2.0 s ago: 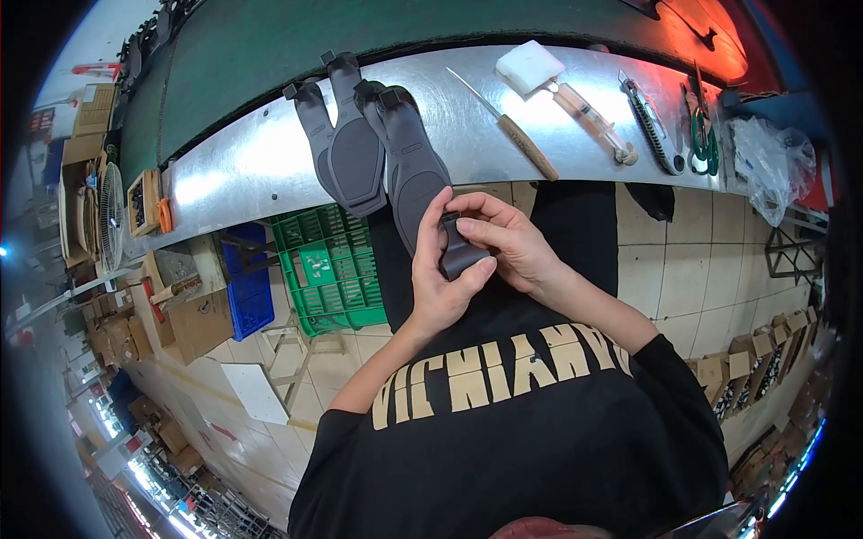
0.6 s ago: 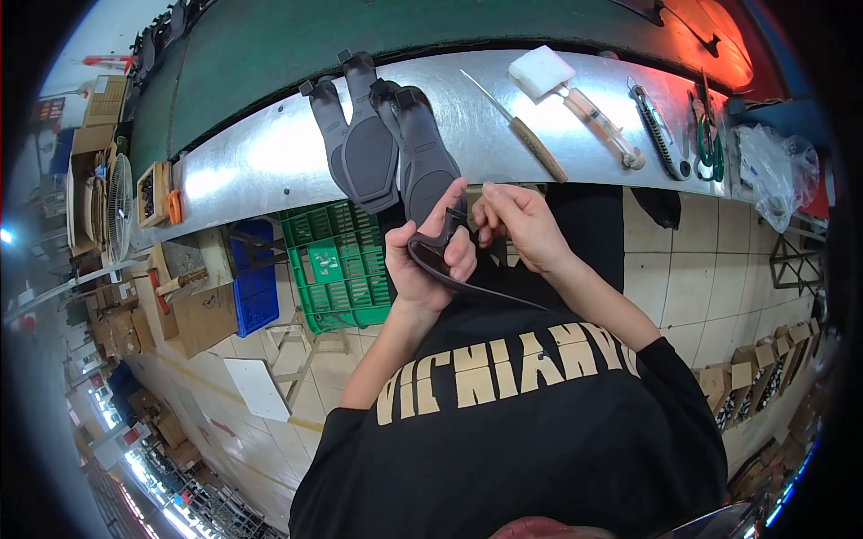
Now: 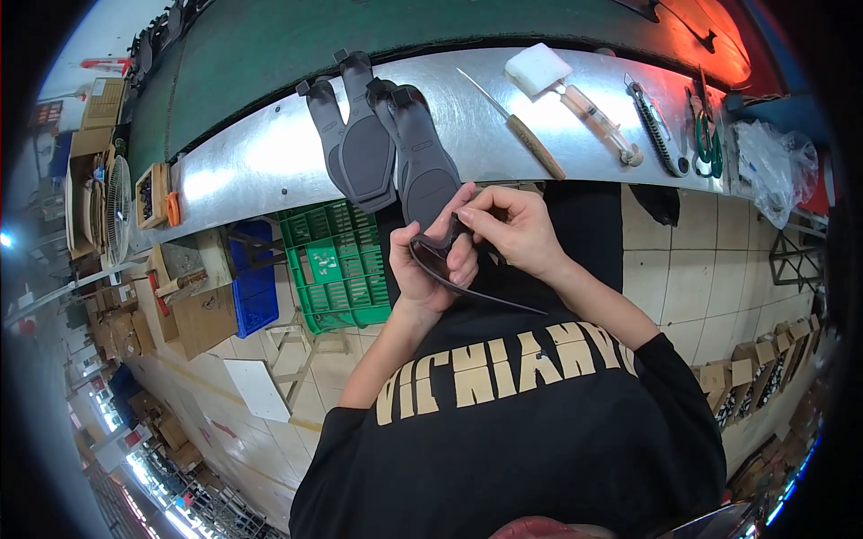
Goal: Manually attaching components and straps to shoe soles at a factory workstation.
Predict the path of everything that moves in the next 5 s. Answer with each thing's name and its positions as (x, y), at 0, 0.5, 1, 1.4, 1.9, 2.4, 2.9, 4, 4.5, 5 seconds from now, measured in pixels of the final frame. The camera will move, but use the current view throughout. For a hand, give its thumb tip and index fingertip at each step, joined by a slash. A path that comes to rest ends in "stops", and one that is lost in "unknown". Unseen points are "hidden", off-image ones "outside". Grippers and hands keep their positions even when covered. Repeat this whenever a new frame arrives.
black heeled shoe sole: (438, 256) (438, 254) (432, 256) (402, 252) (441, 243) (467, 250) (456, 230) (262, 181) stops
left hand: (407, 222)/(472, 191) (406, 218)/(473, 191) (400, 221)/(463, 184) (363, 228)/(402, 159) (469, 259)/(402, 161) (483, 269)/(435, 170) (467, 248)/(454, 221) (457, 250)/(468, 242) (456, 270)/(454, 266) (407, 251)/(403, 264)
right hand: (466, 215)/(463, 214) (473, 212)/(471, 211) (479, 218)/(492, 211) (483, 218)/(493, 211) (479, 218)/(477, 212) (470, 236)/(456, 212) (481, 228)/(483, 202) (468, 255)/(480, 185) (462, 278)/(463, 178) (466, 275)/(472, 172)

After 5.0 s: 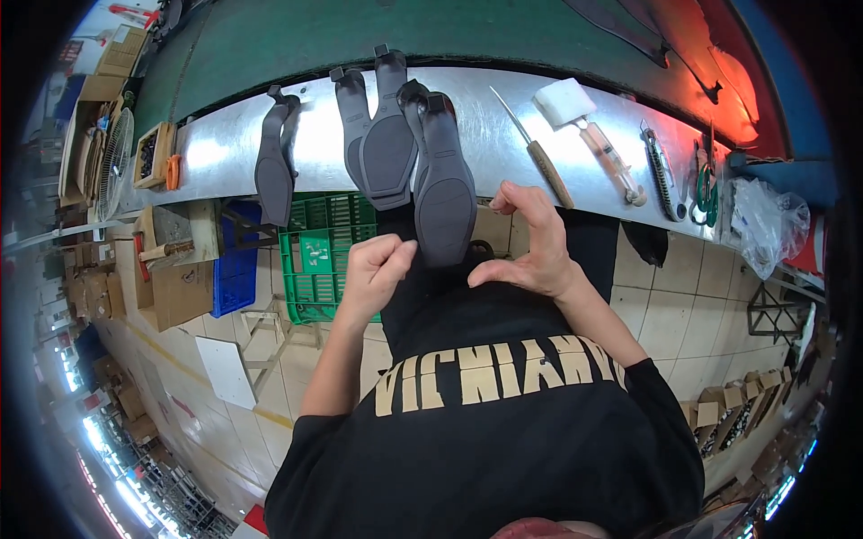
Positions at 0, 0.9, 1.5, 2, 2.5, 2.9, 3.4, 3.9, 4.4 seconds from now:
black heeled shoe sole: (444, 179) (446, 180) (475, 217) (462, 219) (492, 255) (492, 278) (480, 281) (482, 291) (489, 293)
wooden-handled awl: (535, 150) (535, 150) (535, 150) (535, 150) (535, 150) (536, 138) (502, 278) (508, 274) (508, 283)
left hand: (414, 254)/(407, 266) (424, 222)/(417, 196) (456, 156)/(427, 101) (455, 191)/(480, 139) (504, 299)/(492, 227) (504, 313)/(492, 254) (498, 316)/(495, 267) (494, 327)/(482, 286) (504, 325)/(489, 279)
right hand: (472, 284)/(499, 187) (463, 226)/(484, 238) (512, 241)/(500, 254) (479, 270)/(473, 265) (524, 219)/(519, 197) (532, 151)/(537, 126) (505, 281)/(481, 234) (506, 278)/(484, 243) (510, 282)/(485, 245)

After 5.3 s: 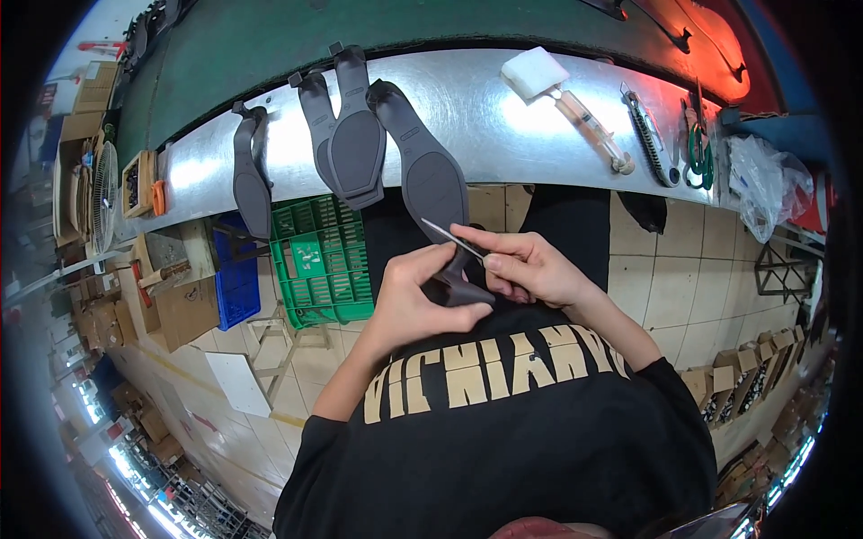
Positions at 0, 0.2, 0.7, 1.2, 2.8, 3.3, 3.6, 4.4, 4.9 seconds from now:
black heeled shoe sole: (458, 283) (439, 271) (440, 282) (444, 277) (437, 243) (448, 237) (458, 233) (444, 225) (423, 230)
wooden-handled awl: (488, 260) (469, 268) (477, 265) (478, 264) (500, 117) (510, 138) stops
left hand: (477, 311)/(462, 273) (454, 294)/(453, 271) (461, 314)/(448, 287) (463, 307)/(449, 283) (450, 268)/(429, 217) (457, 252)/(444, 208) (466, 246)/(448, 203) (459, 231)/(422, 165) (400, 227)/(407, 234)
right hand: (489, 269)/(459, 230) (471, 273)/(443, 219) (476, 269)/(445, 234) (479, 267)/(448, 230) (497, 124)/(487, 106) (457, 227)/(440, 188) (459, 219)/(445, 189) (465, 217)/(449, 206) (439, 243)/(461, 242)

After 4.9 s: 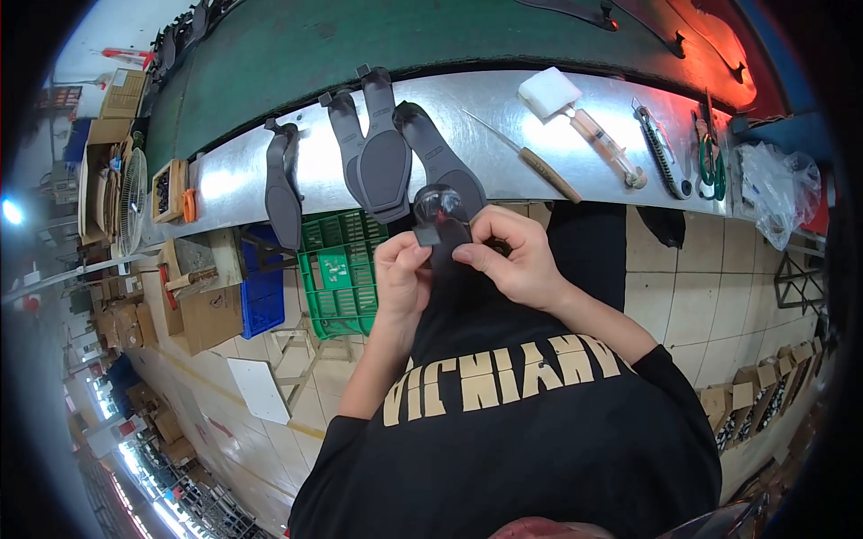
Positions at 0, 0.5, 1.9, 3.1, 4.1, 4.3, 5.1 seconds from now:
black heeled shoe sole: (445, 243) (451, 234) (449, 244) (460, 298) (461, 300) (457, 303) (452, 311)
black and silver utility knife: (664, 153) (664, 153) (664, 153) (511, 287) (508, 287) (506, 290) (504, 297)
left hand: (424, 240)/(430, 247) (438, 221)/(453, 212) (481, 272)/(457, 209) (486, 316)/(469, 285) (483, 320)/(470, 291) (479, 324)/(469, 295) (475, 331)/(470, 302)
right hand: (459, 254)/(480, 254) (451, 241)/(477, 242) (570, 171)/(571, 177) (496, 298)/(477, 262) (493, 295)/(479, 269) (492, 300)/(477, 272) (491, 306)/(472, 281)

